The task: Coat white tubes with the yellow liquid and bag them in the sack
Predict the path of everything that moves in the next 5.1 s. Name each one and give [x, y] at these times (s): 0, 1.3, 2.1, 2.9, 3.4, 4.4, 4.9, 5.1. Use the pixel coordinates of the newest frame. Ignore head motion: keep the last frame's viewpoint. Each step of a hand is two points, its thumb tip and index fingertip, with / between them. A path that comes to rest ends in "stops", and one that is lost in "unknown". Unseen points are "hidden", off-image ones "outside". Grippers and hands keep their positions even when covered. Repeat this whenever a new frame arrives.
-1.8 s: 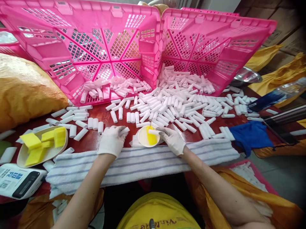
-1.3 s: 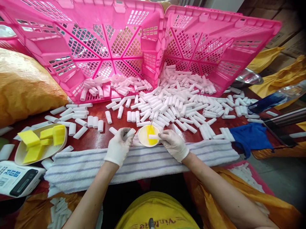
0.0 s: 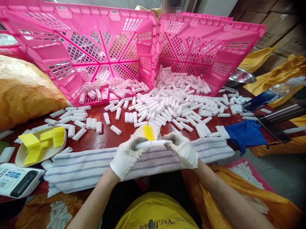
white plastic tube: [160, 144] [242, 190] hidden hidden hidden hidden hidden hidden
white plastic tube cap: [116, 130] hidden [123, 133] [127, 137] [127, 140] hidden hidden hidden
white plastic tube: hidden hidden [153, 130] [151, 136] [154, 143] hidden hidden hidden
white plastic tube cap: [99, 127] [99, 127] [99, 127] [99, 127] [99, 127] [99, 127] [110, 130] [114, 131]
white plastic tube: hidden hidden [174, 127] [174, 127] [174, 127] [174, 127] [179, 128] [153, 130]
left hand: [149, 148]/[147, 141] [126, 134]/[131, 129] [127, 135]/[125, 132] [134, 138]/[129, 134] [135, 140]/[133, 136] [122, 136]/[128, 131] [115, 131]/[117, 129] [124, 132]/[123, 127]

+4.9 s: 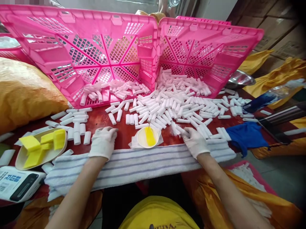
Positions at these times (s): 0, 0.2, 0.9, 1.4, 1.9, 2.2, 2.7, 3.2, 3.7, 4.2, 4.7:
white plastic tube cap: [109, 132] [113, 133] [126, 136] [128, 140] [145, 151] [154, 157] hidden hidden hidden hidden hidden
white plastic tube: [181, 130] [156, 133] [151, 137] [152, 145] [154, 159] [152, 180] hidden hidden hidden hidden hidden
white plastic tube cap: [87, 137] [87, 137] [87, 137] [87, 137] [87, 137] [87, 137] [106, 135] [120, 133] [128, 136] [127, 136] [130, 143]
white plastic tube: hidden hidden hidden hidden hidden hidden hidden [178, 125] [153, 135] [152, 137] [152, 145]
left hand: [116, 133]/[117, 131] [125, 134]/[124, 129] [129, 136]/[128, 135] [133, 141]/[130, 137] [148, 148]/[148, 153] [156, 148]/[159, 156] unknown
right hand: [180, 134]/[180, 131] [165, 133]/[160, 131] [158, 141]/[155, 133] [157, 146]/[156, 147] [160, 146]/[161, 148] [164, 146]/[163, 155] [197, 129]/[196, 125] [176, 125]/[176, 122] [156, 137]/[154, 134] [159, 139]/[155, 134] [157, 148]/[156, 150]

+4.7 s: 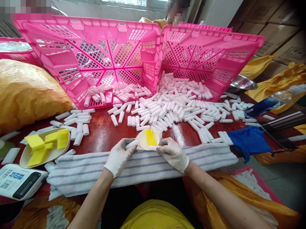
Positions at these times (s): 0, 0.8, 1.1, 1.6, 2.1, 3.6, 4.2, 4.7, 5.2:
white plastic tube cap: [132, 144] [150, 155] hidden hidden hidden hidden hidden hidden hidden
white plastic tube: [154, 148] [158, 156] hidden hidden hidden hidden hidden hidden hidden
white plastic tube cap: hidden hidden hidden [123, 131] hidden [114, 136] stops
white plastic tube: hidden hidden hidden [198, 133] [158, 133] [161, 143] [161, 146] [174, 160] hidden
white plastic tube cap: hidden hidden hidden hidden hidden [142, 147] [148, 149] [167, 160] hidden
left hand: [138, 145]/[134, 141] [154, 148]/[156, 159] [122, 128]/[126, 123] [120, 131]/[124, 126] unknown

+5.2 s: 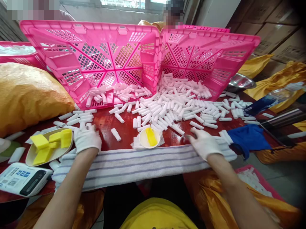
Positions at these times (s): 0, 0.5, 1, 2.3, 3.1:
white plastic tube cap: [89, 127] [120, 131] [122, 130] [135, 142] [159, 151]
white plastic tube: hidden [175, 130] [154, 133] [161, 143] [167, 153]
left hand: [97, 130]/[93, 126] [119, 132]/[118, 127] [125, 130]/[122, 129] [141, 143]/[137, 139] [159, 147]/[161, 154]
right hand: [190, 136]/[191, 133] [176, 132]/[176, 129] [158, 132]/[156, 131] [163, 143]/[163, 140] [174, 146]/[172, 156]

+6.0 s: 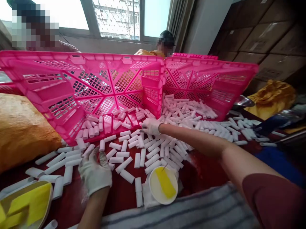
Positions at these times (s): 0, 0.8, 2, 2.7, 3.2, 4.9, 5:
white plastic tube cap: hidden [100, 156] hidden [130, 178] [132, 184] hidden hidden
white plastic tube: hidden [193, 181] [192, 179] [170, 181] [173, 186] hidden hidden
left hand: [103, 151]/[98, 146] [111, 151]/[105, 150] unknown
right hand: [139, 129]/[144, 129] [200, 187]/[199, 186] [202, 176]/[192, 173] [179, 183]/[172, 177] [179, 191]/[174, 179] unknown

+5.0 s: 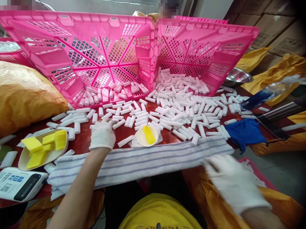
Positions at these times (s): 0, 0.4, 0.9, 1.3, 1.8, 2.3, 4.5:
white plastic tube: [126, 141] [119, 141] [153, 131] [153, 134] [155, 139] [159, 141] hidden
white plastic tube cap: hidden [121, 126] [105, 131] [112, 134] [116, 136] [140, 146] hidden
white plastic tube cap: hidden hidden [125, 136] [125, 136] [125, 136] [125, 136] [119, 136]
left hand: [115, 127]/[119, 124] [125, 127]/[124, 124] [110, 132]/[110, 126] [113, 135]/[112, 132] [120, 135]/[116, 133] [144, 148]/[143, 142] [122, 135]/[117, 133]
right hand: [208, 161]/[208, 165] [123, 141]/[122, 141] [157, 128]/[155, 128] [158, 134]/[155, 131] [158, 139]/[155, 135] [164, 139]/[163, 138] [166, 129]/[166, 134]

